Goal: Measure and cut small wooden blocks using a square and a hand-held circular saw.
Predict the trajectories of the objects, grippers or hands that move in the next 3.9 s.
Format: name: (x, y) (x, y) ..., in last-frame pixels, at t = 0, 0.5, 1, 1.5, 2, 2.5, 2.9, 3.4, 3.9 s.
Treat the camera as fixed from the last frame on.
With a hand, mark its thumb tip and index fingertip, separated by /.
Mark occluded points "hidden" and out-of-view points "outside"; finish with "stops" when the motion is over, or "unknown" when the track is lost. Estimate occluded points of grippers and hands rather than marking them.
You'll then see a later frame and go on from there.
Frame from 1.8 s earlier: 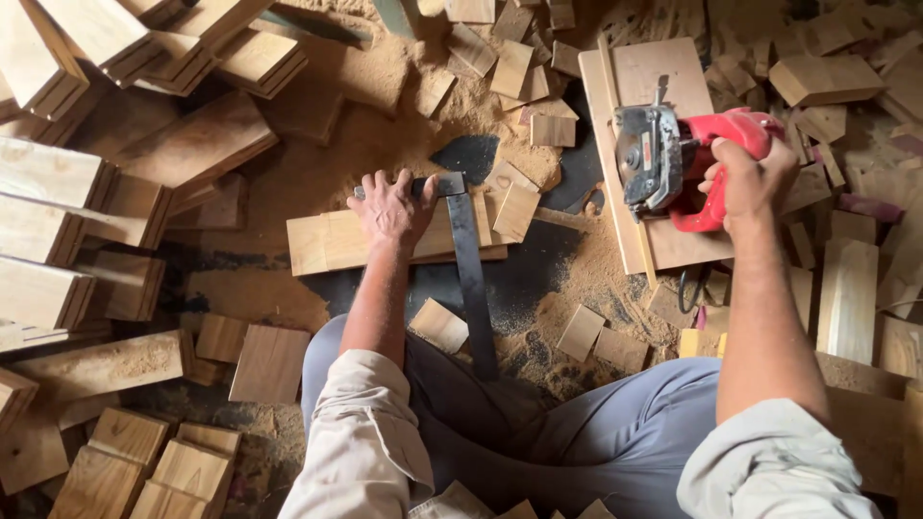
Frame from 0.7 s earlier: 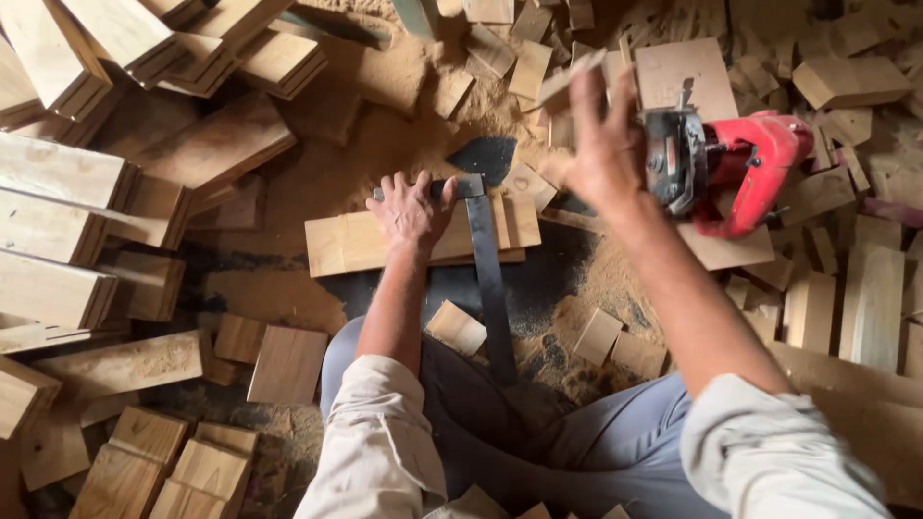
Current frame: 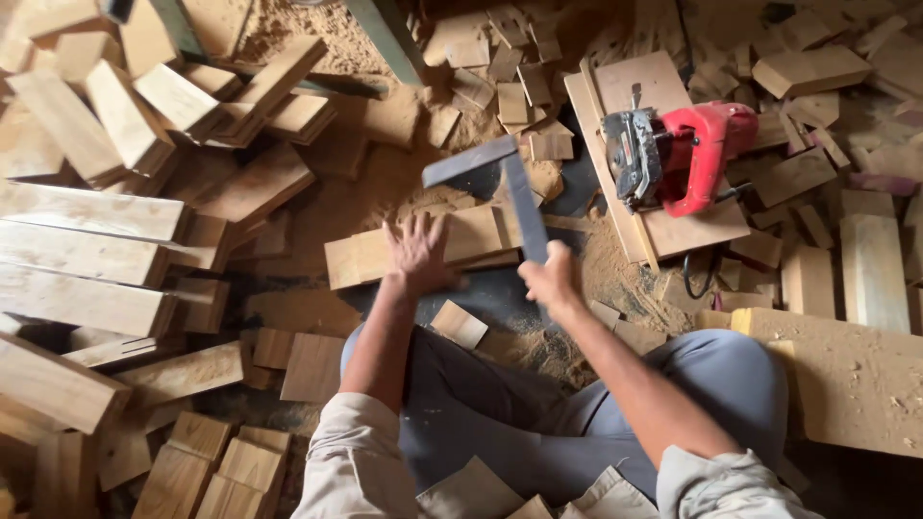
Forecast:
red circular saw with wooden base plate: (668, 159) (668, 159) (668, 159) (668, 159) (668, 159) (668, 159) (673, 168) (633, 208) (553, 268)
black metal try square: (521, 195) (577, 153) (580, 165) (565, 171) (492, 250) (490, 256) (478, 259) stops
left hand: (451, 260)/(434, 205) (412, 278)/(430, 235) (419, 272)/(432, 233) (446, 242)/(422, 196) (458, 225)/(430, 194) (458, 215)/(432, 200) (453, 213)/(422, 204) stops
right hand: (525, 268)/(532, 261) (559, 242)/(567, 240) (558, 247)/(566, 247) (549, 257)/(557, 252) (502, 318)/(514, 318) (609, 244)/(613, 241) (714, 144)/(719, 127) (654, 194)/(666, 180) (575, 274)/(577, 268)

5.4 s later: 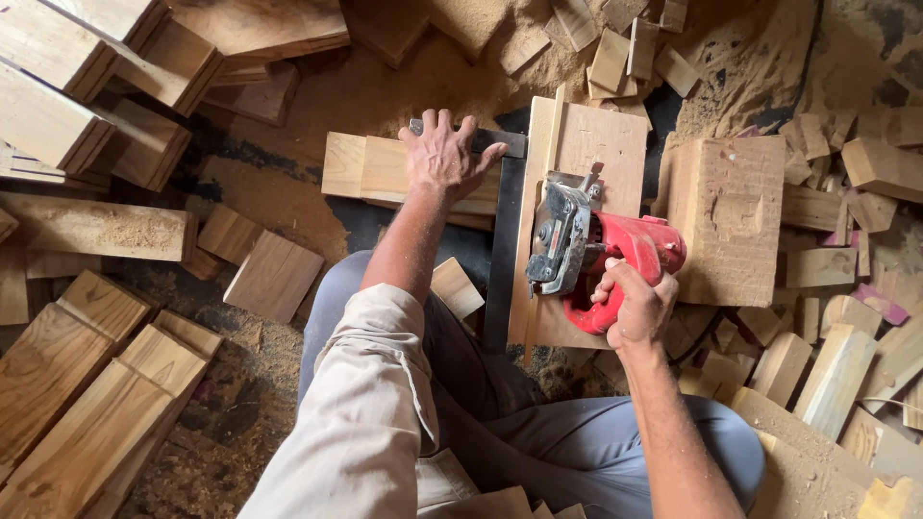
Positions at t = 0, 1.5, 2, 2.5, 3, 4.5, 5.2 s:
red circular saw with wooden base plate: (593, 241) (567, 186) (576, 139) (772, 246) (765, 204) (720, 183) (720, 183)
black metal try square: (506, 212) (499, 216) (500, 212) (496, 211) (498, 205) (498, 203) (490, 157)
pale wooden plank with notched ends: (437, 174) (417, 169) (420, 165) (425, 166) (433, 168) (439, 168) (408, 139)
left hand: (507, 148)/(467, 129) (496, 144)/(464, 122) (497, 139)/(463, 118) (499, 147)/(468, 123) (495, 138)/(459, 114) (491, 138)/(456, 118) (407, 134)/(413, 98)
right hand: (614, 260)/(613, 266) (615, 199)/(614, 195) (636, 137)/(631, 137) (810, 265)/(813, 256) (789, 207)/(789, 195) (488, 271)/(514, 256) (487, 217)/(492, 219)

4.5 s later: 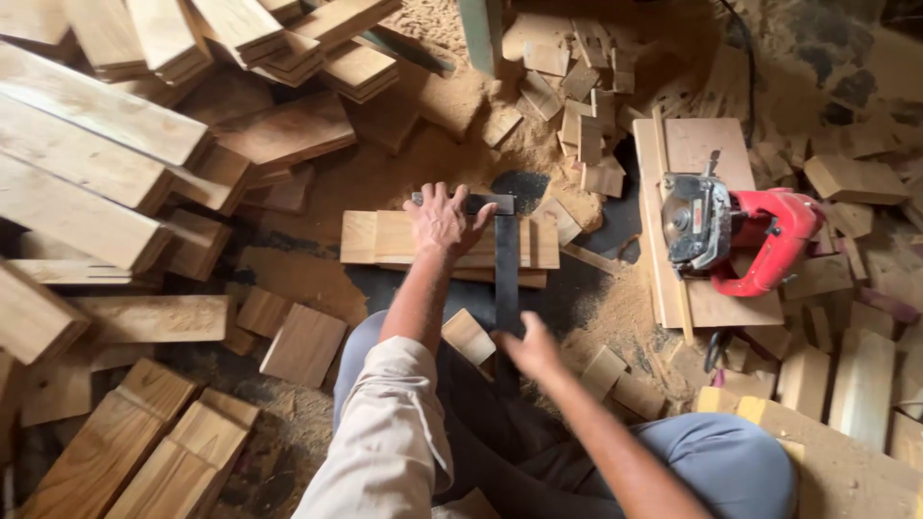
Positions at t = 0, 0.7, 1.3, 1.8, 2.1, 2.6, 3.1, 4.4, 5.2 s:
black metal try square: (506, 264) (495, 224) (496, 223) (489, 226) (487, 225) (491, 231) (507, 238) (522, 263) (613, 204)
pale wooden plank with notched ends: (450, 238) (426, 202) (193, 276) (30, 435) (17, 455) (51, 440) stops
orange-brown wooden plank with dark grain: (277, 133) (277, 133) (277, 133) (277, 133) (277, 133) (277, 133) (277, 133) (329, 117) (459, 232)
left hand: (494, 208)/(462, 194) (419, 211)/(423, 180) (165, 347)/(120, 294) outside outside (134, 503)/(104, 452) (202, 348)/(128, 335) (336, 137)/(353, 83) (484, 269)/(523, 205)
right hand: (503, 327)/(525, 311) (497, 277)/(502, 278) (488, 279)/(493, 276) (491, 286)/(496, 283) (487, 283)/(492, 281) (490, 289)/(494, 285) (498, 299)/(510, 293) (512, 315)/(526, 311) (567, 277)/(578, 264)

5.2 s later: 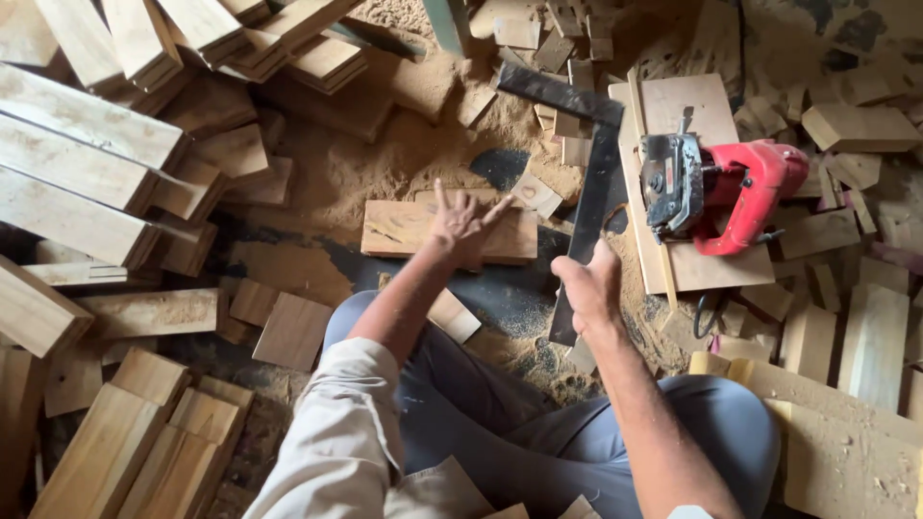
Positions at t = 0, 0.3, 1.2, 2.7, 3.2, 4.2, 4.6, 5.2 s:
red circular saw with wooden base plate: (704, 187) (704, 187) (704, 187) (559, 277) (553, 269) (551, 250) (543, 232) (534, 210)
black metal try square: (596, 180) (562, 205) (493, 250) (491, 253) (490, 251) (488, 247) stops
left hand: (480, 265)/(510, 193) (464, 253)/(488, 190) (483, 204)/(460, 180) (473, 187)/(447, 188) (472, 184)/(446, 188) (469, 182)/(444, 189) (465, 178)/(442, 186) (459, 176)/(439, 181)
right hand: (556, 264)/(568, 249) (540, 276)/(550, 269) (593, 245)/(596, 250) (587, 291)/(586, 293) (584, 282)/(582, 282) (580, 262)/(580, 263) (575, 242)/(574, 246) (565, 214)/(565, 216)

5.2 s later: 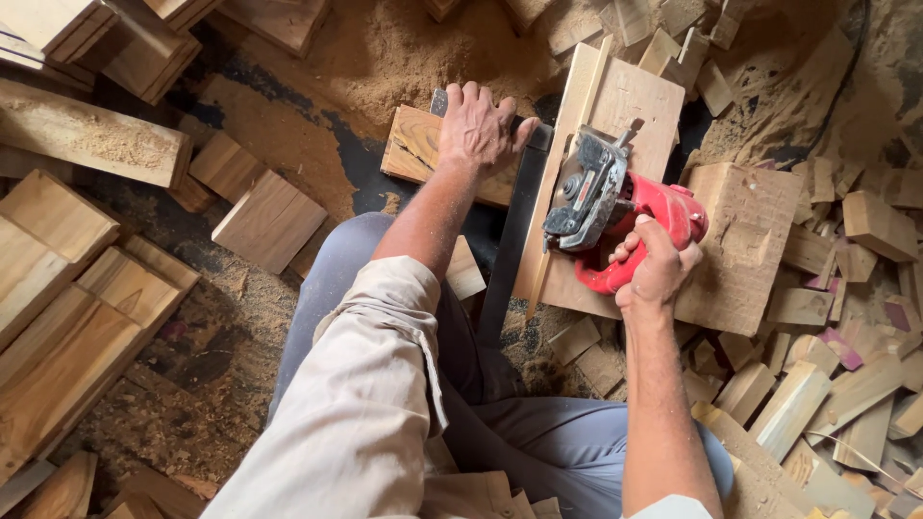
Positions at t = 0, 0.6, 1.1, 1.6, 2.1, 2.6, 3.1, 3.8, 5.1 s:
red circular saw with wooden base plate: (613, 199) (674, 160) (768, 260) (769, 226) (759, 230) (759, 230) (759, 230) (759, 230) (767, 251)
black metal try square: (521, 205) (522, 201) (521, 204) (517, 195) (511, 202) (512, 199) (601, 196) (570, 193) (517, 216)
left hand: (534, 119)/(501, 112) (535, 120)/(502, 111) (537, 122)/(504, 112) (532, 115)/(500, 105) (526, 114)/(492, 107) (526, 115)/(491, 108) (485, 210)/(509, 142) (486, 146)/(490, 101) (534, 162)/(522, 117)
right hand: (645, 218)/(641, 219) (729, 171)/(724, 173) (822, 275)/(836, 260) (826, 235)/(837, 227) (571, 219)/(564, 140) (534, 232)/(548, 229) (551, 254)/(560, 258) (529, 265)/(538, 266) (802, 261)/(812, 256)

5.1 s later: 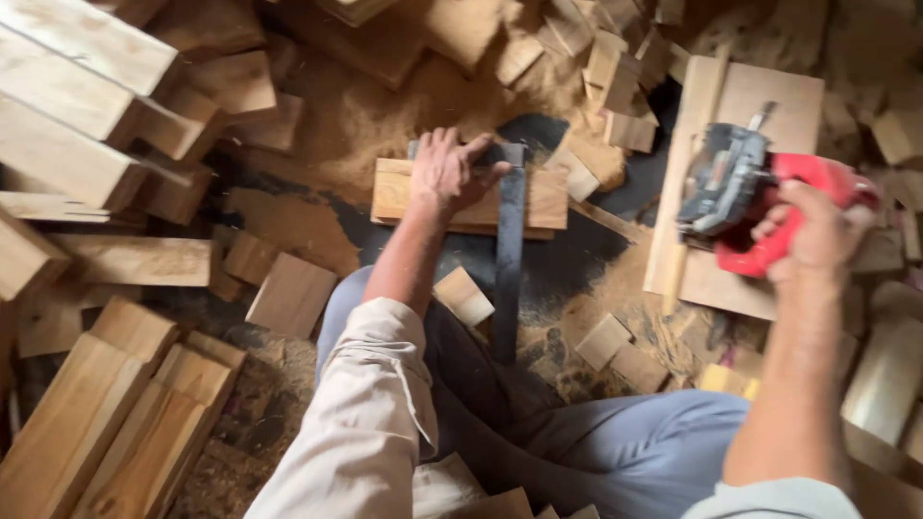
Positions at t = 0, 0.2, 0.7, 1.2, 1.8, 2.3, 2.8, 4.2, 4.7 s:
red circular saw with wooden base plate: (753, 190) (704, 217) (596, 263) (589, 257) (588, 254) (588, 247) (588, 246) (575, 215) (571, 205)
orange-brown wooden plank with dark grain: (469, 196) (472, 194) (469, 201) (467, 200) (465, 200) (465, 201) (464, 201) (449, 200) (446, 199)
left hand: (510, 174)/(491, 140) (512, 168)/(494, 138) (511, 171)/(490, 147) (512, 172)/(485, 151) (513, 175)/(485, 151) (512, 175)/(483, 151) (512, 176)/(485, 150) (502, 173)/(476, 154) (499, 172)/(474, 151)
right hand: (788, 189)/(797, 182) (740, 225)/(743, 216) (619, 282)/(615, 285) (615, 275)/(615, 270) (617, 271)/(613, 276) (617, 267)/(612, 270) (618, 266)/(612, 270) (609, 229)/(607, 232) (604, 216)/(602, 218)

